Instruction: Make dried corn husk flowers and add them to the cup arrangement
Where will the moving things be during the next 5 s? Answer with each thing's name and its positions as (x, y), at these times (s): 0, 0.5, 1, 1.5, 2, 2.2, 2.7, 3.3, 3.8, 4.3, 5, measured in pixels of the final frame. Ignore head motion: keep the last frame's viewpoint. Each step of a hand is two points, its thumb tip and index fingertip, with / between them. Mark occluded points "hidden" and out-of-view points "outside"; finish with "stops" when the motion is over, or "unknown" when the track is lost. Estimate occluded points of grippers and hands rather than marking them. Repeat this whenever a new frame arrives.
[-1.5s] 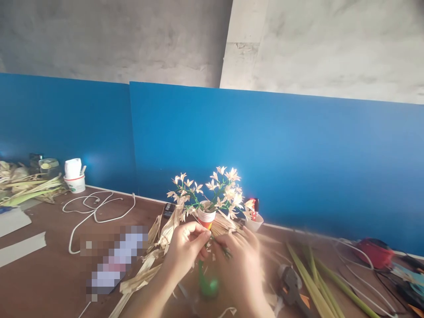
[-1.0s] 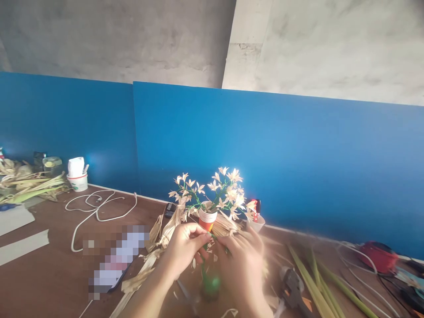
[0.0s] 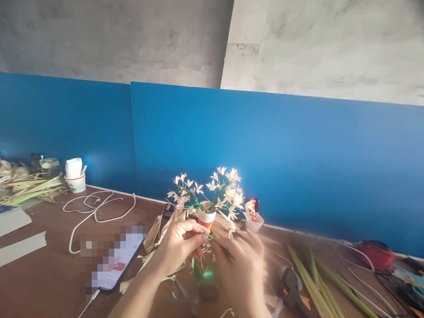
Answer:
corn husk flower sprig with green stem: (227, 254) (226, 291) (226, 251) (222, 255) (227, 288) (231, 294) (223, 253) (229, 276) (227, 286) (227, 284) (222, 273)
green satin ribbon: (205, 274) (205, 276) (208, 279) (209, 265) (202, 277) (210, 288) (207, 284) (208, 282) (207, 280) (211, 258) (216, 233)
left hand: (212, 235)/(211, 235) (212, 244)/(207, 250) (217, 236)/(214, 239) (217, 239)/(210, 222) (209, 245)/(208, 248) (214, 257)/(210, 259) (210, 234)/(206, 239) (214, 240)/(213, 239) (214, 239)/(211, 244) (213, 239)/(212, 241) (217, 234)/(215, 240)
right hand: (218, 240)/(214, 247) (209, 254)/(210, 270) (221, 238)/(213, 246) (219, 240)/(211, 250) (209, 254)/(206, 259) (211, 265)/(208, 275) (224, 240)/(217, 234) (214, 248)/(209, 255) (212, 244)/(208, 253) (215, 247)/(211, 248) (219, 239)/(215, 242)

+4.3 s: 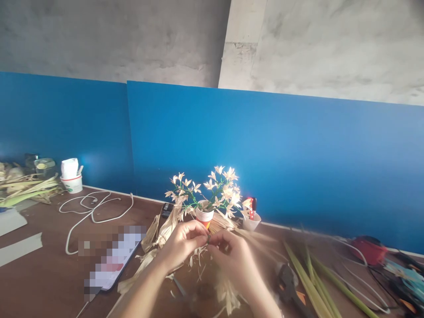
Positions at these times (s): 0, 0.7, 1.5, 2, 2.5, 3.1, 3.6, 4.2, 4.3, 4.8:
corn husk flower sprig with green stem: (224, 281) (219, 271) (198, 269) (198, 269) (198, 262) (190, 274) (194, 280) (203, 297) (202, 295) (197, 295)
green satin ribbon: (208, 256) (213, 231) (220, 272) (214, 240) (209, 255) (214, 263) (224, 265) (225, 266) (225, 268) (223, 272)
black hot glue gun: (290, 287) (290, 287) (290, 287) (290, 287) (290, 287) (290, 287) (290, 287) (287, 284) (287, 278) (246, 270)
left hand: (210, 238)/(209, 240) (214, 233)/(212, 239) (217, 234)/(214, 247) (216, 233)/(213, 233) (206, 230)/(208, 235) (212, 237)/(216, 238) (214, 239)/(214, 240) (224, 251)/(221, 255) stops
right hand: (212, 246)/(208, 246) (216, 238)/(212, 240) (215, 235)/(209, 234) (218, 232)/(215, 239) (213, 233)/(210, 239) (212, 232)/(210, 238) (222, 244)/(223, 252) (293, 304)/(285, 289) (291, 291)/(284, 277) (235, 269)/(237, 279)

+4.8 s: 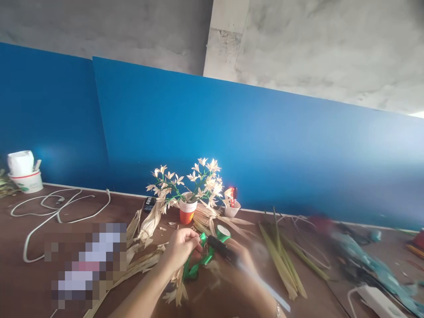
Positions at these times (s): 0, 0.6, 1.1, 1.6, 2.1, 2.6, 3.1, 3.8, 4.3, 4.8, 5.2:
corn husk flower sprig with green stem: (180, 281) (182, 283) (182, 284) (182, 284) (183, 285) (183, 285) (176, 280) (180, 281) (185, 270) (197, 243) (196, 240)
green satin ribbon: (205, 256) (206, 257) (207, 257) (207, 256) (207, 256) (207, 256) (205, 257) (207, 255) (203, 259) (202, 246) (201, 240)
black hot glue gun: (225, 252) (223, 253) (224, 252) (224, 251) (224, 252) (223, 252) (233, 260) (254, 262) (270, 264) stops
left hand: (204, 237)/(201, 241) (204, 238)/(203, 243) (206, 239)/(203, 242) (205, 238)/(203, 242) (206, 239)/(203, 243) (206, 240)/(203, 242) (203, 242)/(201, 246) (207, 239)/(203, 244) (201, 238)/(203, 243) (195, 237)/(200, 240) (193, 234)/(197, 238)
right hand: (216, 252)/(218, 260) (216, 255)/(215, 260) (216, 253)/(218, 262) (217, 253)/(219, 263) (217, 256)/(219, 265) (216, 253)/(218, 263) (229, 262)/(230, 265) (257, 255)/(247, 245) (203, 242)/(205, 246) (203, 241)/(201, 242) (199, 237)/(198, 243)

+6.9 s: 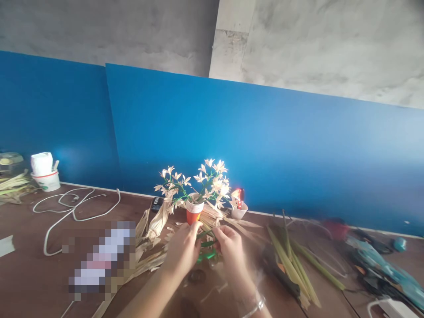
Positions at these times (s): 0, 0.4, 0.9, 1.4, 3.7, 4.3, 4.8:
corn husk flower sprig with green stem: (201, 234) (206, 228) (202, 232) (201, 233) (191, 275) (204, 277) (213, 277)
green satin ribbon: (208, 252) (212, 248) (209, 252) (208, 248) (188, 235) (191, 243) (190, 247)
left hand: (193, 238)/(202, 228) (202, 230)/(208, 221) (199, 232)/(204, 237) (199, 230)/(203, 233) (184, 226)/(180, 226) (188, 236)/(185, 239) (192, 240)/(187, 245)
right hand: (213, 225)/(215, 237) (223, 220)/(225, 232) (206, 231)/(206, 240) (207, 226)/(204, 230) (227, 284)/(222, 272) (197, 276)/(193, 261) (195, 274)/(192, 268)

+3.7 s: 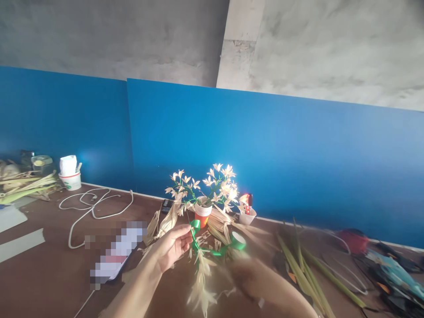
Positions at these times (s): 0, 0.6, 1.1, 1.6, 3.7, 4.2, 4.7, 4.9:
corn husk flower sprig with green stem: (200, 276) (213, 277) (221, 278) (225, 277) (234, 273) stops
green satin ribbon: (197, 237) (199, 243) (199, 247) (197, 255) (197, 258) stops
left hand: (193, 228)/(189, 228) (197, 237)/(194, 240) (201, 241)/(196, 246) (201, 243)/(195, 249) (200, 251)/(198, 257) stops
right hand: (236, 286)/(230, 274) (206, 275)/(202, 262) (204, 274)/(201, 269) (204, 264)/(201, 256) unknown

